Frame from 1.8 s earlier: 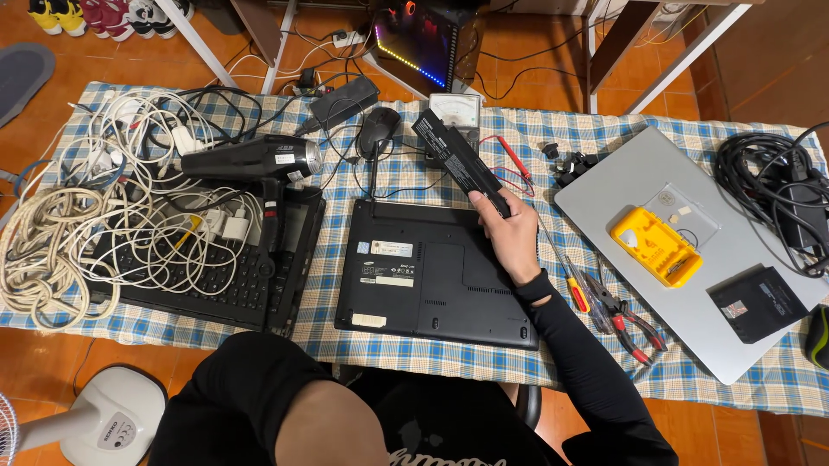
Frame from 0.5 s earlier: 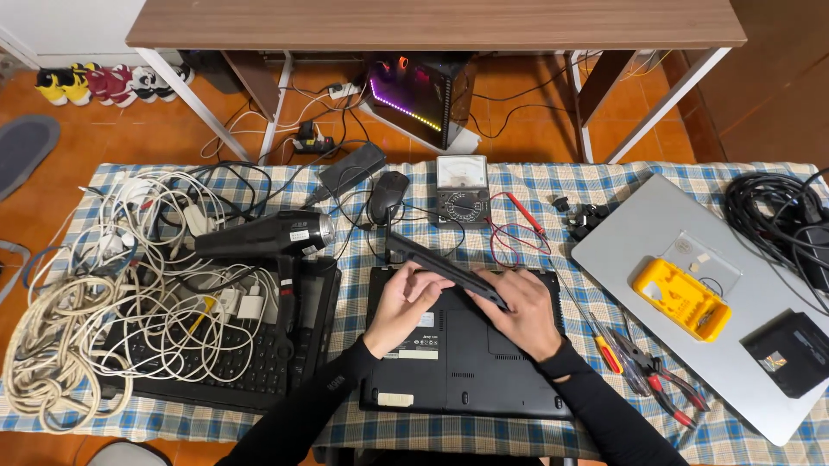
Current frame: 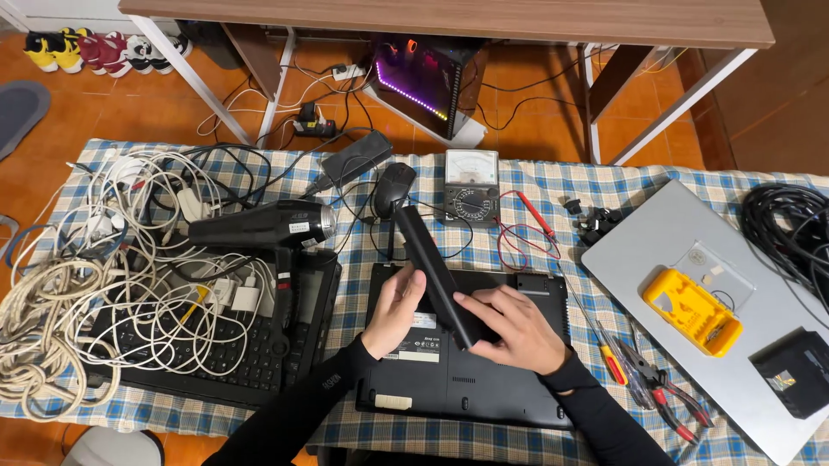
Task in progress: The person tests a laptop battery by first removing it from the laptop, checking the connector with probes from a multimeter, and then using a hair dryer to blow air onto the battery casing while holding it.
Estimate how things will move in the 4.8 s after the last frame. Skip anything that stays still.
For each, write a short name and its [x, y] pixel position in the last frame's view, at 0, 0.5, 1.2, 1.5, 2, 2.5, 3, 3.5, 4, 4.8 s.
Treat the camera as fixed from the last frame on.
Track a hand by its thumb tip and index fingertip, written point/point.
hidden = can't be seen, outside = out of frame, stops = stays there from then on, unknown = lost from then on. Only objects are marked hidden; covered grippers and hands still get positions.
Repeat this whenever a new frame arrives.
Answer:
long black laptop battery: [438, 277] [460, 302] [482, 267] [461, 273] [455, 275] [455, 276] [456, 275] [467, 270] stops
left hand: [420, 274]/[438, 266] [436, 283]/[468, 304] [428, 269]/[443, 272] [423, 270]/[417, 262] [423, 277]/[409, 254] [428, 281]/[409, 253] [425, 276]/[410, 253] [412, 268]/[416, 245] stops
right hand: [465, 343]/[459, 293] [514, 281]/[493, 257] [529, 271]/[512, 262] [503, 288]/[501, 284] [491, 298]/[494, 279] [491, 299]/[493, 278] [492, 298]/[494, 279] [510, 287]/[514, 269] stops

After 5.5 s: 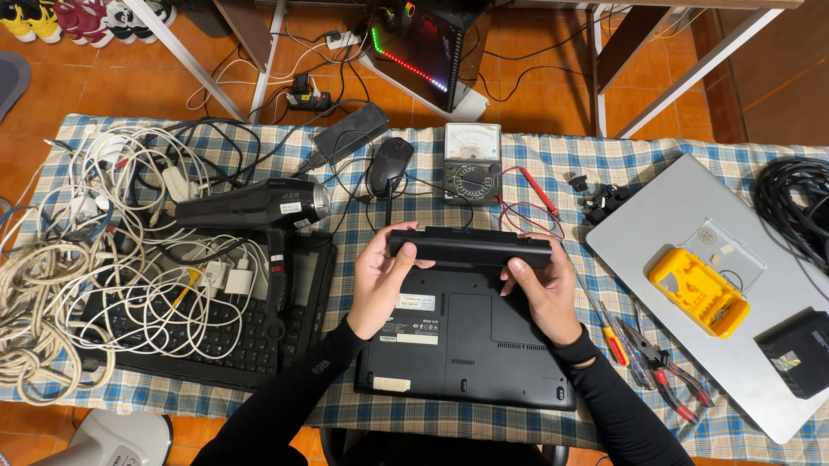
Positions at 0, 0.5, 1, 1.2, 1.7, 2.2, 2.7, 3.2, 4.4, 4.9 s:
long black laptop battery: [469, 247] [469, 248] [468, 248] [468, 246] [465, 245] [465, 245] [460, 253] [418, 257] [214, 296] [223, 291]
left hand: [412, 246]/[417, 225] [412, 245]/[417, 225] [414, 247]/[415, 229] [418, 249]/[414, 229] [414, 247]/[406, 220] [396, 240]/[407, 232] [436, 253]/[454, 235] [391, 253]/[431, 242] [206, 291]/[204, 272] [220, 289]/[205, 263]
right hand: [514, 262]/[518, 242] [514, 262]/[518, 243] [513, 263]/[518, 240] [513, 263]/[518, 239] [521, 259]/[513, 238] [536, 252]/[514, 240] [489, 293]/[498, 266] [473, 326]/[488, 262] [491, 288]/[490, 258] [487, 291]/[483, 258]

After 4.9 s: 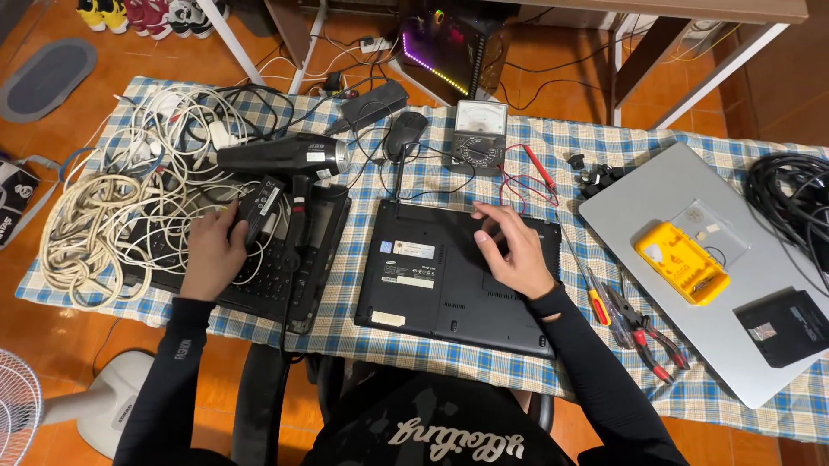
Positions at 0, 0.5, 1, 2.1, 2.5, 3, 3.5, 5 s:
left hand: [245, 225]/[234, 201] [301, 232]/[291, 206] [422, 228]/[421, 192] [411, 213]/[404, 207] [412, 212]/[394, 215] [408, 212]/[390, 217] [413, 213]/[396, 217] [403, 211]/[398, 199]
right hand: [478, 233]/[476, 203] [478, 230]/[474, 204] [491, 218]/[489, 197] [486, 212]/[489, 207] [486, 215]/[495, 224] [395, 319]/[377, 301] [493, 400]/[482, 368] [485, 197]/[482, 186]

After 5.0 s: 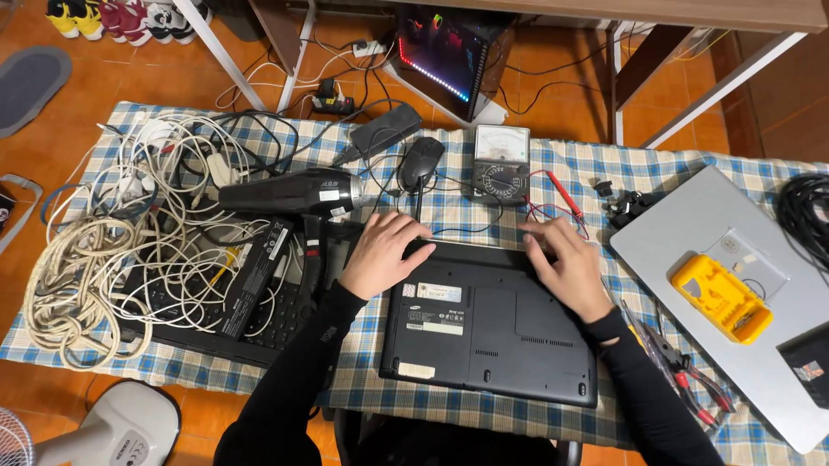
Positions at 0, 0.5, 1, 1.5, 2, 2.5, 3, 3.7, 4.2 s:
left hand: [433, 249]/[426, 235] [437, 257]/[435, 241] [429, 247]/[425, 234] [429, 246]/[417, 240] [427, 235]/[401, 249] [427, 236]/[398, 251] [434, 248]/[425, 227] [443, 228]/[441, 227] [452, 252]/[442, 248]
right hand: [526, 237]/[523, 225] [531, 238]/[526, 229] [551, 237]/[547, 228] stops

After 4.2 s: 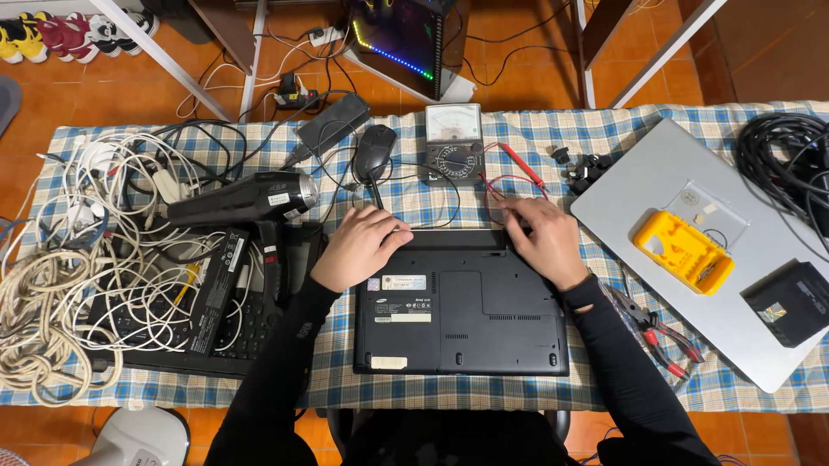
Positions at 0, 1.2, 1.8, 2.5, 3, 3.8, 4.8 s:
black hair dryer: [251, 201] [251, 201] [251, 201] [251, 201] [251, 201] [251, 201] [371, 246]
left hand: [410, 239]/[402, 235] [395, 220]/[388, 219] [400, 230]/[395, 232] [373, 220]/[383, 231] [378, 219]/[381, 226] [310, 215]/[283, 212] [381, 321]/[354, 303]
right hand: [507, 212]/[504, 206] [528, 203]/[523, 194] [520, 212]/[515, 201] [538, 202]/[532, 197] [536, 203]/[531, 199] [543, 205]/[538, 202] [396, 331]/[397, 284]

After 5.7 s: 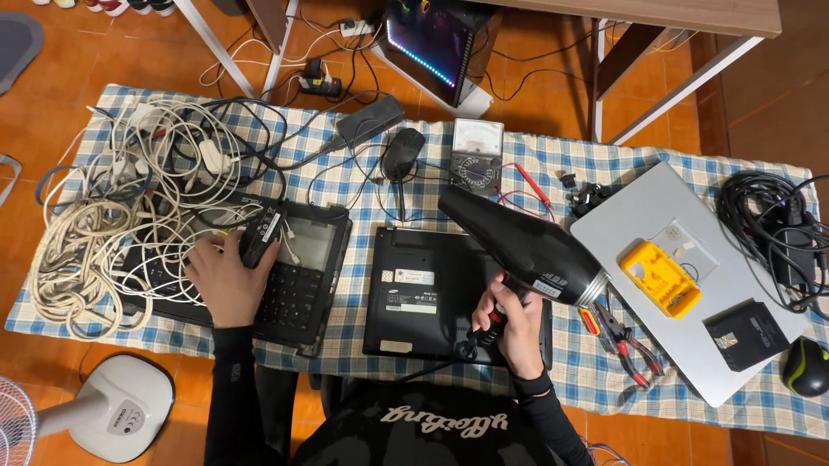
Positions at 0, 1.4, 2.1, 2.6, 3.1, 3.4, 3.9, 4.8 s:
long black laptop battery: [253, 252] [387, 210] [382, 216] [380, 216] [380, 216] [380, 216] [387, 223] [389, 227]
black hair dryer: [528, 252] [528, 263] [512, 261] [510, 256] [514, 254] stops
left hand: [275, 247]/[236, 235] [367, 181]/[398, 190] [362, 186]/[386, 202] [362, 188]/[386, 202] [361, 189]/[384, 200] [362, 189]/[384, 200] [369, 197]/[374, 191] [379, 202]/[391, 201]
right hand: [498, 284]/[492, 282] [506, 297]/[506, 316] [493, 295]/[495, 314] [489, 290]/[491, 309] [493, 285]/[494, 308] stops

